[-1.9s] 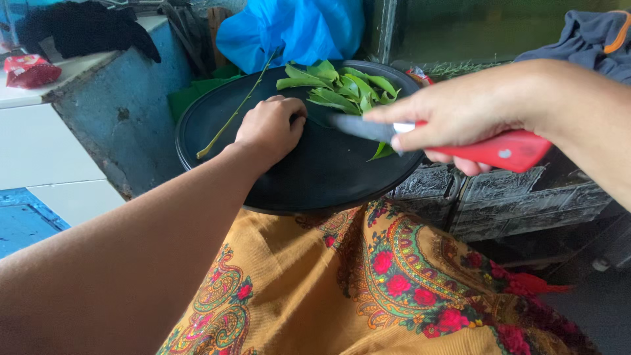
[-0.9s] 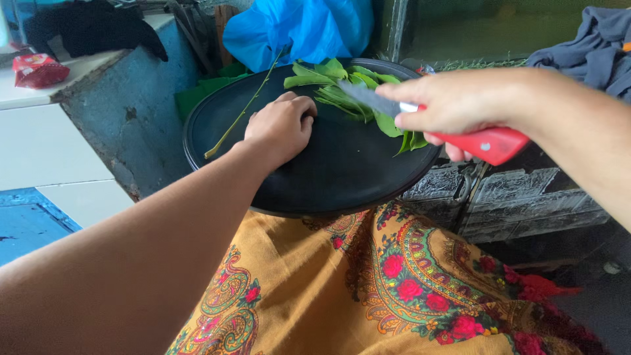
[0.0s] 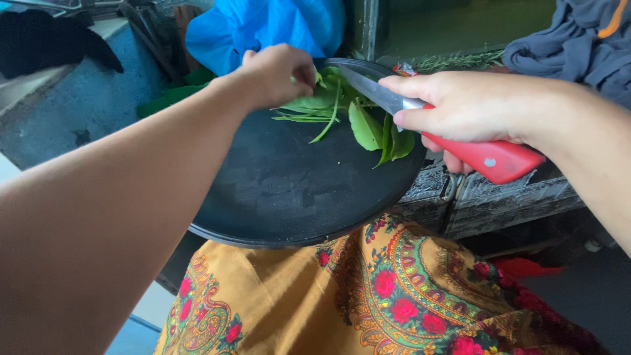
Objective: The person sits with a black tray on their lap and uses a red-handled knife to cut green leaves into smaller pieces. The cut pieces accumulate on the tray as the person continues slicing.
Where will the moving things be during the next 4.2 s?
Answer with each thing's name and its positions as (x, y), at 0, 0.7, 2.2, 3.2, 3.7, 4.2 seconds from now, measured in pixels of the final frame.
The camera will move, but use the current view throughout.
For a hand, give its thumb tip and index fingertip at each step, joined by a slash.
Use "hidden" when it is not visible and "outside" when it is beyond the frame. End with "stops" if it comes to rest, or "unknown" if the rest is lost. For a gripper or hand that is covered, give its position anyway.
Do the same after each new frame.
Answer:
red-handled knife: (434, 118) (401, 161) (376, 159) (382, 152) (379, 149) (380, 147)
dark green leaf: (312, 97) (288, 147) (309, 135) (307, 137) (294, 141) (291, 142)
left hand: (306, 96)/(309, 87) (277, 137)/(276, 135) (309, 141)/(285, 120) (299, 137)/(285, 122) (282, 142)/(275, 125) (289, 146)/(277, 130)
right hand: (397, 124)/(385, 82) (364, 164)/(352, 117) (340, 155)/(333, 118) (348, 153)/(337, 119) (344, 150)/(331, 113) (338, 145)/(330, 109)

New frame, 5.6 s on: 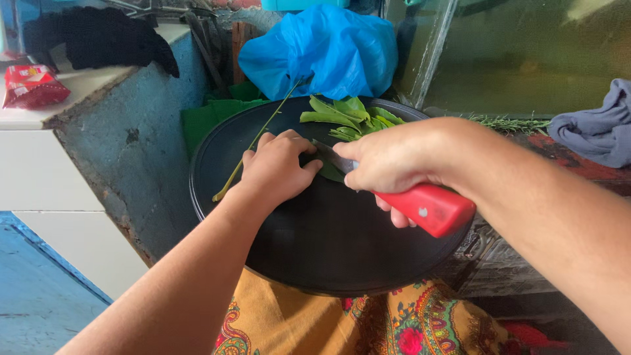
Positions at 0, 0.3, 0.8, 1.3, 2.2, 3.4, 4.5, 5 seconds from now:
red-handled knife: (386, 183) (379, 177) (378, 190) (387, 207) (397, 225) (419, 249) (390, 203) (374, 182)
dark green leaf: (326, 166) (327, 165) (326, 164) (324, 167) (316, 163) (314, 161) (321, 165) (321, 164)
left hand: (320, 167)/(311, 155) (319, 169)/(312, 156) (318, 169)/(308, 154) (317, 170)/(308, 153) (328, 182)/(307, 152) (328, 183)/(305, 147) (329, 186)/(305, 148) (330, 188)/(305, 149)
right hand: (347, 182)/(339, 143) (346, 177)/(338, 138) (350, 191)/(336, 144) (359, 202)/(341, 152) (378, 223)/(352, 165) (402, 253)/(369, 188) (360, 206)/(348, 157) (349, 185)/(337, 140)

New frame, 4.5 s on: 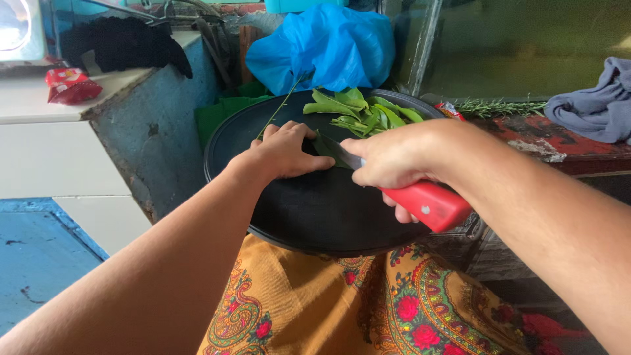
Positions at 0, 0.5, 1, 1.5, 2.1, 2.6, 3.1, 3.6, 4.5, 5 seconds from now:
red-handled knife: (386, 177) (373, 161) (408, 212) (403, 211) (398, 199) (399, 192) (395, 178) (387, 184) (375, 183) (366, 164)
right hand: (359, 179)/(349, 138) (349, 162)/(339, 124) (386, 211)/(361, 157) (387, 210)/(364, 159) (381, 195)/(356, 145) (375, 184)/(357, 134) (365, 173)/(352, 129) (359, 181)/(345, 137) (360, 179)/(340, 136) (341, 160)/(333, 125)

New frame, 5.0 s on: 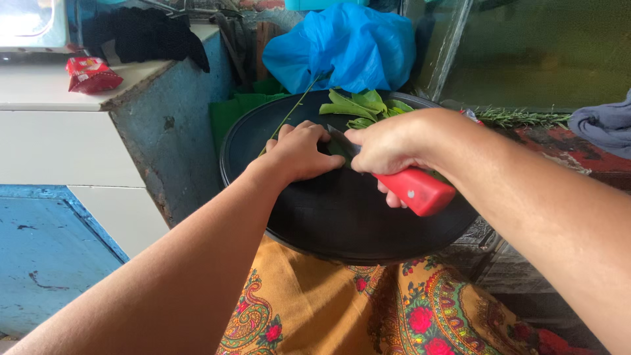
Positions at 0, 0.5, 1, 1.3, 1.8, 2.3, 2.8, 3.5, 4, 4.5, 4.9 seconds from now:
red-handled knife: (385, 170) (402, 192) (417, 210) (427, 232) (428, 219) (410, 194) (391, 179) (389, 174) (409, 194) (421, 223) (434, 229)
right hand: (360, 165)/(352, 128) (377, 190)/(363, 143) (393, 208)/(374, 156) (401, 227)/(380, 170) (398, 214)/(379, 162) (388, 190)/(366, 145) (366, 177)/(354, 133) (363, 172)/(355, 131) (381, 192)/(367, 144) (396, 220)/(373, 164) (405, 223)/(381, 166)

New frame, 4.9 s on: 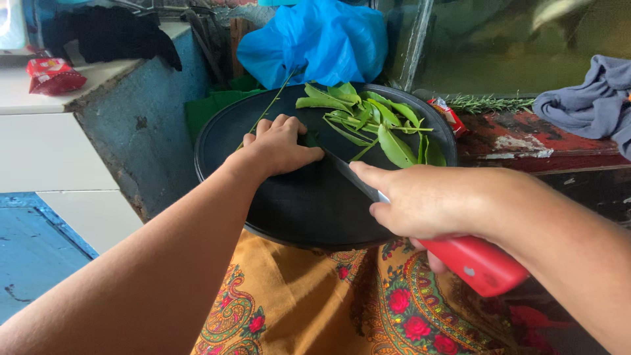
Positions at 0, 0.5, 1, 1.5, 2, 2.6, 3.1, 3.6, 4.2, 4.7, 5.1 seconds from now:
red-handled knife: (410, 217) (385, 190) (417, 178) (398, 178) (410, 180) (408, 176) (407, 169) (407, 159) (401, 167) (391, 173) (387, 161)
dark green leaf: (312, 139) (312, 140) (310, 139) (310, 139) (324, 145) stops
left hand: (323, 159)/(301, 129) (325, 159)/(302, 129) (325, 158)/(302, 129) (309, 142)/(310, 130) (315, 147)/(317, 136) (313, 155)/(314, 147) (314, 152)/(317, 142) (312, 153)/(319, 140) (308, 152)/(318, 145) stops
right hand: (381, 212)/(358, 159) (358, 186)/(340, 137) (384, 169)/(374, 124) (356, 175)/(350, 129) (370, 182)/(362, 141) (378, 180)/(363, 139) (377, 177)/(355, 138) (378, 168)/(355, 134) (368, 173)/(350, 135) (365, 175)/(347, 134) (359, 166)/(342, 130)

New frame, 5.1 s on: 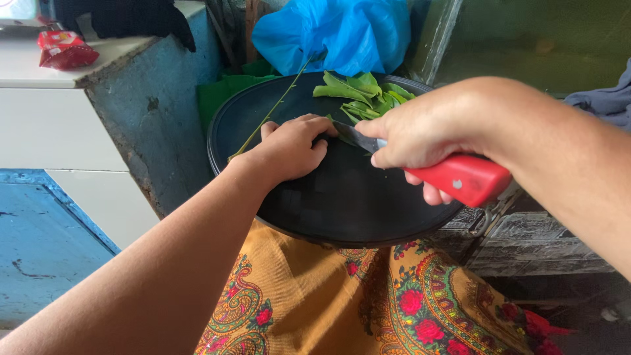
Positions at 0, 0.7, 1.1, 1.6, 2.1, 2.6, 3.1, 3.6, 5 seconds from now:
red-handled knife: (410, 158) (419, 160) (411, 147) (402, 137) (400, 146) (405, 168) (417, 184) (423, 197) (423, 207)
right hand: (380, 162)/(361, 122) (385, 167)/(365, 125) (378, 156)/(361, 114) (368, 146)/(351, 112) (373, 149)/(362, 111) (384, 169)/(365, 124) (394, 184)/(373, 137) (403, 195)/(379, 143) (425, 211)/(382, 146)

